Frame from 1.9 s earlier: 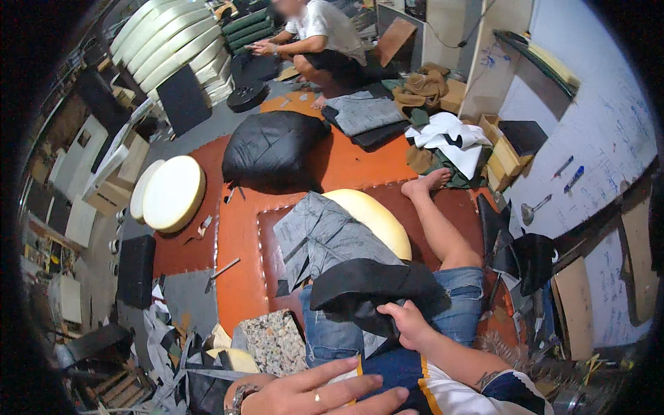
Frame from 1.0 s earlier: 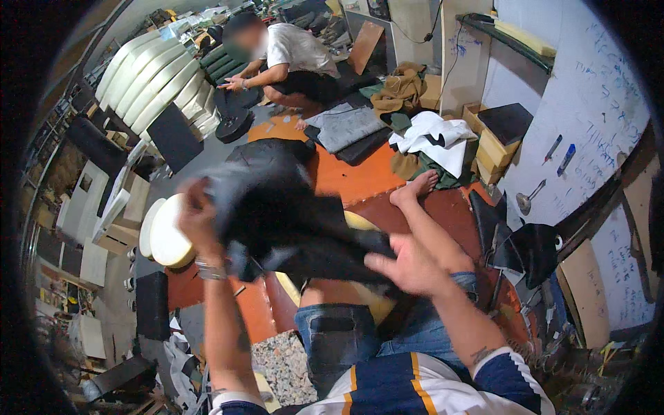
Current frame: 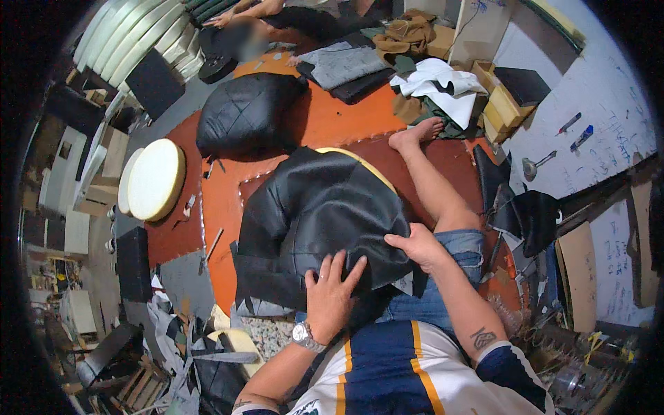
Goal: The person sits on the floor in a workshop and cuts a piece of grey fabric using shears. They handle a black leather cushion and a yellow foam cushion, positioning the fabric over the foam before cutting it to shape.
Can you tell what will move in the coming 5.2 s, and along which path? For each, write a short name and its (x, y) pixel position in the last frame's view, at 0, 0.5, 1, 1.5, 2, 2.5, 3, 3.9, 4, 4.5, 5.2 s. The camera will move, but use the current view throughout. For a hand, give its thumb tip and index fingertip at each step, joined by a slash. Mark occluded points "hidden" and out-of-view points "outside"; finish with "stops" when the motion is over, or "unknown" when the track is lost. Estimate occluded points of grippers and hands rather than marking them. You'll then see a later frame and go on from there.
black leather cover with grey fabric backing: (322, 228) (316, 249) (306, 247) (298, 252) (296, 253) (291, 255) (295, 257) (300, 252) (296, 249) (290, 252) (299, 257)
left hand: (354, 300)/(361, 260) (360, 343)/(351, 309) (334, 332)/(328, 298) (338, 319)/(333, 303) (334, 327)/(337, 311) (331, 334)/(325, 330) (341, 314)/(284, 310) (347, 315)/(292, 297) (346, 315)/(292, 296) (345, 312)/(294, 296) (360, 331)/(333, 305)
right hand: (388, 237)/(384, 234) (366, 280)/(365, 272) (337, 274)/(345, 258) (333, 263)/(351, 250) (336, 260)/(353, 250) (334, 276)/(342, 258) (337, 279)/(356, 267) (352, 272)/(356, 259) (344, 272)/(354, 261) (346, 270)/(354, 257) (384, 287)/(380, 293)

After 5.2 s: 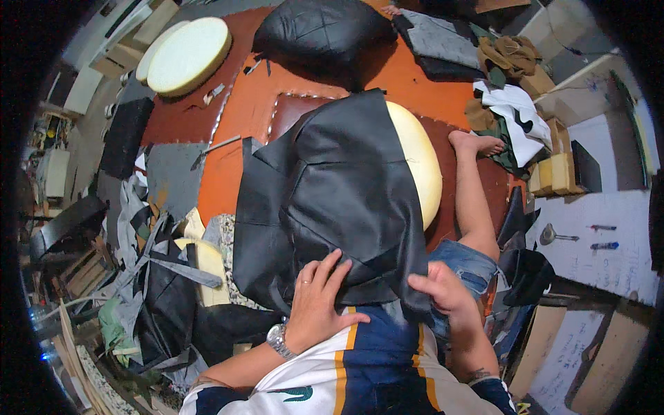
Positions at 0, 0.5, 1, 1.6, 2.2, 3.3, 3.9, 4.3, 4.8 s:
black leather cover with grey fabric backing: (332, 202) (296, 221) (312, 255) (310, 255) (316, 244) (362, 228) outside (321, 177) (302, 194)
left hand: (360, 308)/(347, 271) (264, 271)/(269, 235) (300, 307)/(307, 261) (277, 290)/(291, 248) (288, 284)/(296, 252) (309, 284)/(313, 256) unknown
right hand: (407, 276)/(397, 278) (331, 263)/(323, 139) (352, 281)/(328, 252) (330, 285)/(313, 252) (353, 264)/(349, 243) (489, 194)/(486, 171) (541, 170)/(536, 168) (395, 275)/(389, 278) (384, 235)/(380, 229)

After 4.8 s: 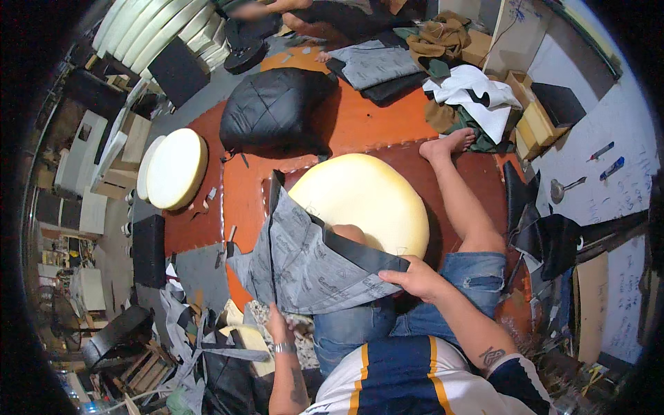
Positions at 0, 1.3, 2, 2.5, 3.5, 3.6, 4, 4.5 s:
black leather cover with grey fabric backing: (306, 265) (360, 218) (352, 221) (352, 226) stops
metal shears: hidden (533, 233) (519, 230) (511, 246) (431, 329) (432, 329) (422, 326) (420, 326)
left hand: (275, 303)/(283, 311) (304, 283)/(323, 292) (378, 321)/(381, 332) (387, 326)/(389, 343) (400, 322)/(397, 339) (401, 323)/(397, 342) stops
right hand: (378, 278)/(377, 273) (362, 331)/(376, 340) (504, 239)/(518, 233) (501, 271)/(500, 264) (439, 352)/(437, 345) (437, 356)/(438, 349) (423, 350)/(423, 343) (420, 350)/(420, 344)

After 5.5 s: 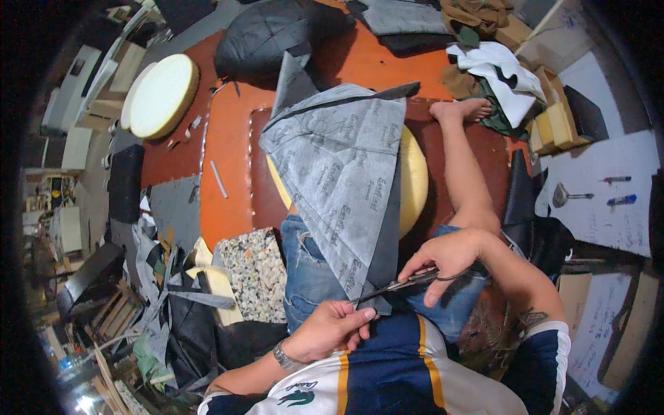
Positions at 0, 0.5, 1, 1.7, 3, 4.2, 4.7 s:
black leather cover with grey fabric backing: (340, 176) (338, 171) (340, 168) (339, 167) (340, 153) (341, 157) (310, 137)
metal shears: (399, 285) (403, 296) (393, 310) (385, 305) (338, 252) (431, 220) (395, 221)
narrow grey fabric strip: hidden hidden hidden hidden (356, 293) (200, 208) (200, 208)
left hand: (371, 310)/(370, 326) (365, 307)/(369, 322) (364, 301)/(372, 318) (367, 304)/(372, 320) (375, 324)/(374, 337) (233, 171)/(250, 176) (264, 128)/(272, 118)
right hand: (427, 308)/(404, 288) (427, 322)/(408, 299) (393, 329)/(391, 328) (374, 321)/(384, 328) (327, 266)/(342, 275) (413, 234)/(417, 227) (369, 244)/(376, 224)

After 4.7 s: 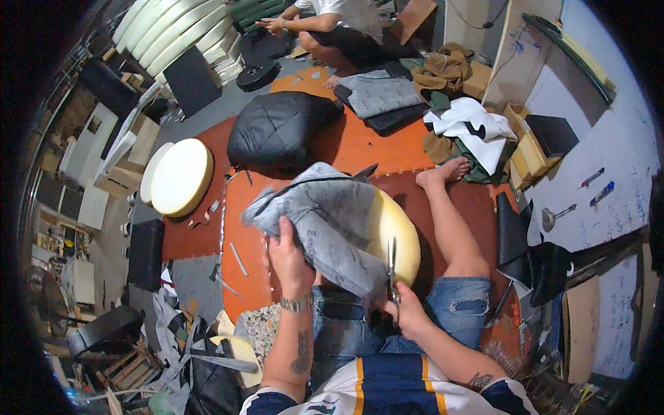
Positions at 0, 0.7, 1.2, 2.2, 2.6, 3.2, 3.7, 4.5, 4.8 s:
black leather cover with grey fabric backing: (316, 223) (375, 277) (370, 276) (394, 266) (370, 263) (365, 266) (362, 263) (377, 268) (370, 271)
metal shears: (393, 282) (522, 270) (486, 282) (456, 325) (377, 326) (389, 322) (382, 314) (382, 316) (373, 317)
left hand: (281, 218)/(286, 209) (272, 308)/(273, 305) (282, 309)/(296, 310) (300, 282)/(308, 288) (298, 281)/(305, 288) (295, 289)/(299, 296) (291, 291)/(297, 297) (346, 310)/(353, 318) (350, 315)/(357, 321)
right hand: (373, 303)/(379, 287) (507, 284)/(521, 270) (470, 283)/(485, 274) (449, 339)/(447, 315) (390, 347)/(382, 335) (395, 344)/(395, 331) (383, 334)/(386, 319) (391, 341)/(388, 319) (377, 338)/(379, 322)

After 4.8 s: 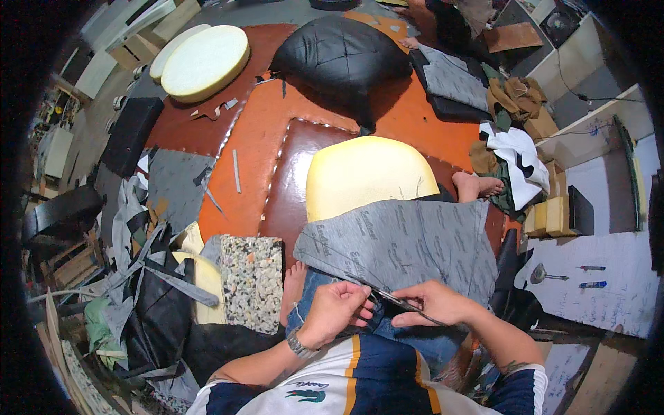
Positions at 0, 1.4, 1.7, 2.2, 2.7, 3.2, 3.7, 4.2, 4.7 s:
black leather cover with grey fabric backing: (405, 249) (414, 265) (414, 265) (412, 261) (423, 253) (448, 225) (410, 262) (411, 264) (404, 255)
metal shears: (392, 299) (284, 283) (288, 219) (498, 329) (476, 334) (551, 277) (459, 349) (416, 346) (395, 327)
left hand: (367, 288)/(369, 296) (377, 356)/(375, 358) (224, 295)/(230, 295) (292, 189)/(297, 189) (383, 222)/(367, 196) (416, 175)/(407, 161) (291, 219)/(294, 230) (369, 277)/(374, 286) (349, 275)/(349, 277)
right hand: (394, 324)/(392, 305) (276, 308)/(300, 294) (286, 259)/(295, 230) (502, 323)/(495, 324) (472, 330)/(470, 328) (533, 276)/(549, 271) (449, 348)/(457, 340) (416, 370)/(415, 344) (399, 351)/(392, 331)

